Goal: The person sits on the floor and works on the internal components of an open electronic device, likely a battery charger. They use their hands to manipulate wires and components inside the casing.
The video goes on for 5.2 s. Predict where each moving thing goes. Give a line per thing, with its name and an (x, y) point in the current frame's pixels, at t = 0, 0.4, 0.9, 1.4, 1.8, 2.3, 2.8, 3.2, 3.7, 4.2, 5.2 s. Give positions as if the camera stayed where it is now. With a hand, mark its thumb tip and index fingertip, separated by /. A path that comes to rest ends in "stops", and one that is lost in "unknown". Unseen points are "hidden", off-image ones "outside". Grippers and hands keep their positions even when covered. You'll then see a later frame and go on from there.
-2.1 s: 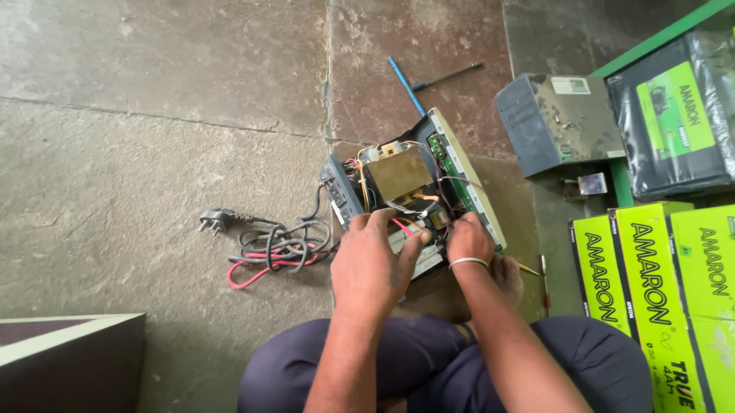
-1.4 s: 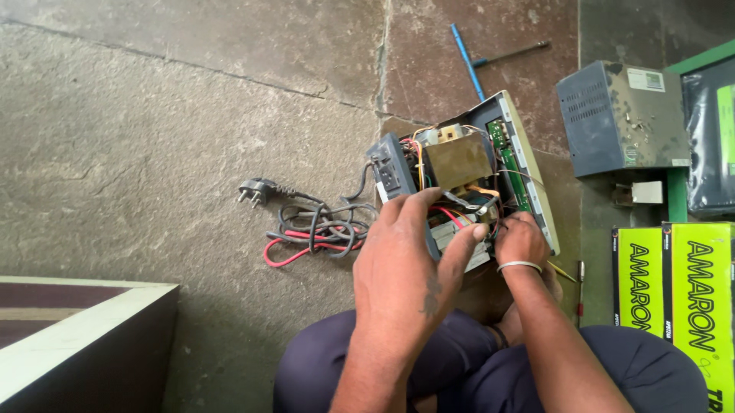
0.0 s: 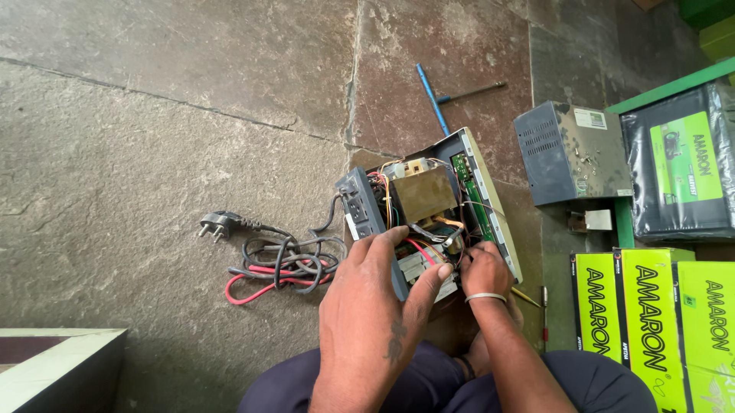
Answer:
black wire with small connector: (464, 225) (462, 223) (464, 222) (469, 223) (470, 222) (469, 223) (468, 223) (456, 222) (461, 224) (478, 219) (467, 231)
left hand: (443, 271)/(398, 232) (445, 271)/(399, 231) (443, 274)/(400, 229) (444, 274)/(399, 225) (443, 272)/(397, 230) (441, 273)/(397, 224) (449, 280)/(433, 262) (449, 273)/(453, 253) (456, 258)/(467, 242) (489, 244)/(486, 244) (476, 221)/(472, 204)
right hand: (462, 256)/(467, 251) (462, 255)/(466, 251) (463, 256)/(468, 250) (464, 254)/(468, 250) (466, 253)/(469, 248) (463, 256)/(468, 251) (462, 256)/(467, 251) (462, 250)/(461, 252) (475, 257)/(478, 249) (502, 249)/(506, 239) (481, 243)/(481, 233)

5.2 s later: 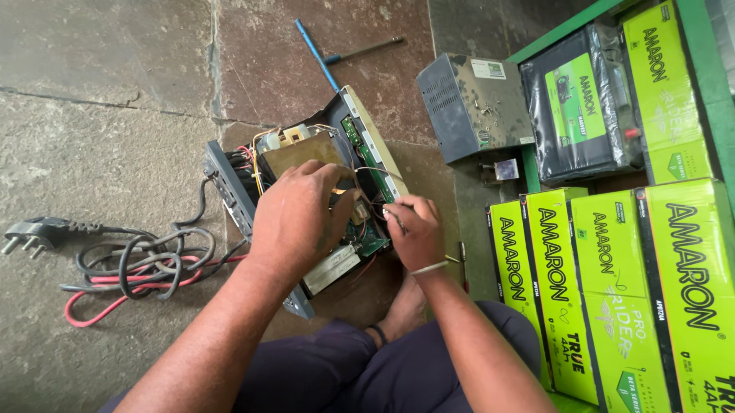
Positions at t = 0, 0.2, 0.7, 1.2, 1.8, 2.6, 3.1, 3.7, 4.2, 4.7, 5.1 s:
black wire with small connector: (371, 204) (370, 201) (366, 197) (371, 198) (367, 195) (380, 200) hidden hidden (386, 200) (377, 198) (380, 196)
left hand: (351, 198)/(346, 178) (349, 199)/(344, 177) (349, 203)/(341, 181) (336, 207)/(332, 191) (339, 208)/(345, 188) (338, 218)/(336, 200) (347, 227)/(335, 203) (345, 235)/(330, 203) (333, 219)/(330, 205) (324, 215)/(324, 198) (329, 212)/(328, 201)
right hand: (387, 215)/(386, 205) (386, 222)/(385, 213) (372, 228)/(376, 222) (380, 227)/(386, 222) (375, 224)/(379, 219) (382, 223)/(385, 217) stops

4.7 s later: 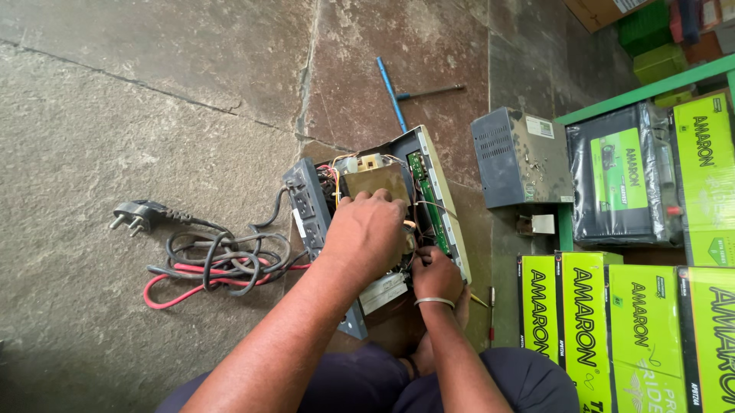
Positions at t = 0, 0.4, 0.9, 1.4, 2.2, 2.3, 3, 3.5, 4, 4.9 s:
right hand: (417, 255)/(420, 251) (419, 256)/(422, 252) (418, 244)/(429, 245) (418, 244)/(430, 245) (417, 246)/(430, 240) (418, 245)/(431, 242) (419, 244)/(431, 242) (420, 246)/(429, 243) stops

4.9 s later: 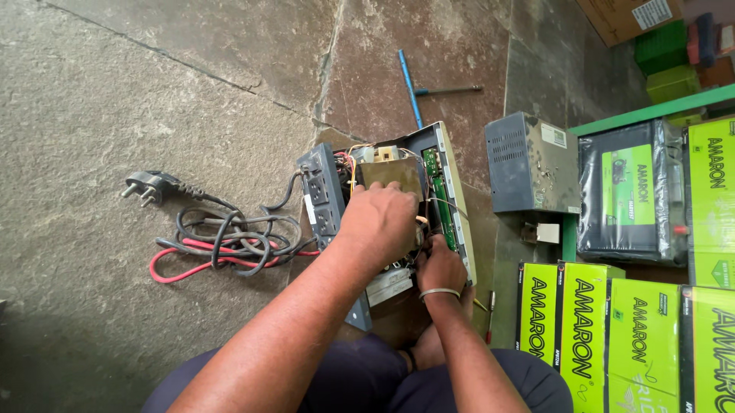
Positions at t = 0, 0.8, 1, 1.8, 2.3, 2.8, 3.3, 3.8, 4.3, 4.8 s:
black wire with small connector: (432, 221) (433, 228) (431, 228) (417, 228) (419, 221) (394, 208) hidden hidden hidden hidden
left hand: (402, 225)/(401, 216) (416, 226)/(418, 218) (434, 248)/(434, 243) (424, 257)/(419, 250) (422, 266)/(419, 260) (399, 253)/(398, 254) (404, 252)/(406, 251) (392, 246)/(398, 245) (396, 250)/(401, 247) (393, 254)/(403, 247)
right hand: (424, 251)/(430, 247) (425, 249)/(430, 244) (446, 249)/(455, 244) (534, 244)/(535, 240) (547, 245)/(540, 242) (526, 238)/(523, 236) (527, 240)/(522, 243) (549, 249)/(545, 246) stops

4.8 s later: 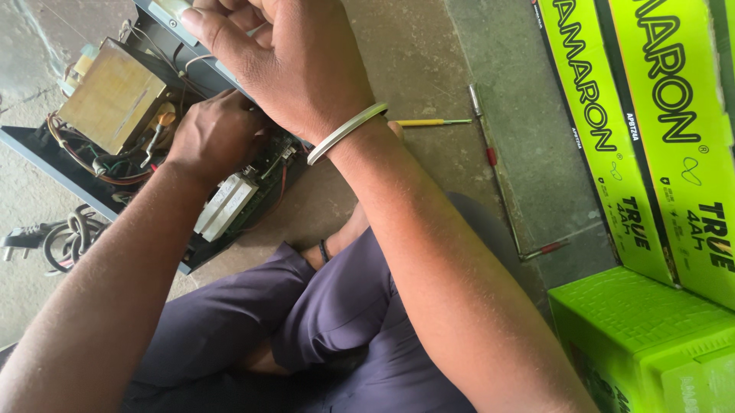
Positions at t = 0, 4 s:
left hand: (260, 138)/(272, 120) (259, 119)/(271, 103)

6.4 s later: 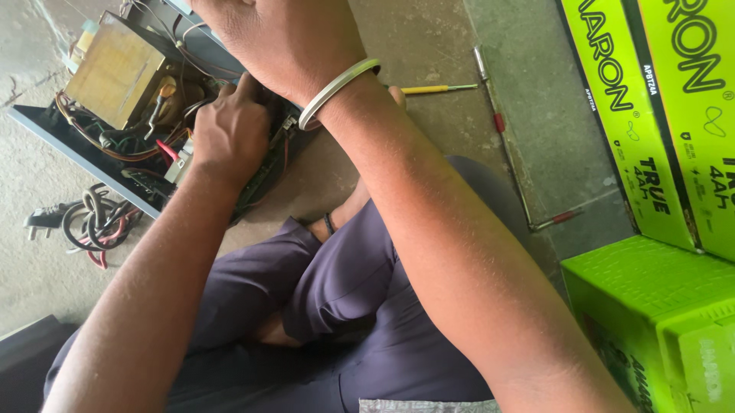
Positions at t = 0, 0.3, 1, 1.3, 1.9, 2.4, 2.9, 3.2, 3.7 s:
thin brown and white wire: (194, 28) (194, 28) (201, 37) (175, 55) (200, 48) (203, 50) (230, 34) (243, 29) (230, 35)
left hand: (256, 124)/(261, 118) (263, 129)/(263, 128) (81, 186)/(71, 163) (66, 157)/(54, 134) (31, 144)/(16, 121) (33, 134)/(20, 112) (17, 128)/(37, 114) (40, 120)/(88, 114) (23, 112)/(92, 115)

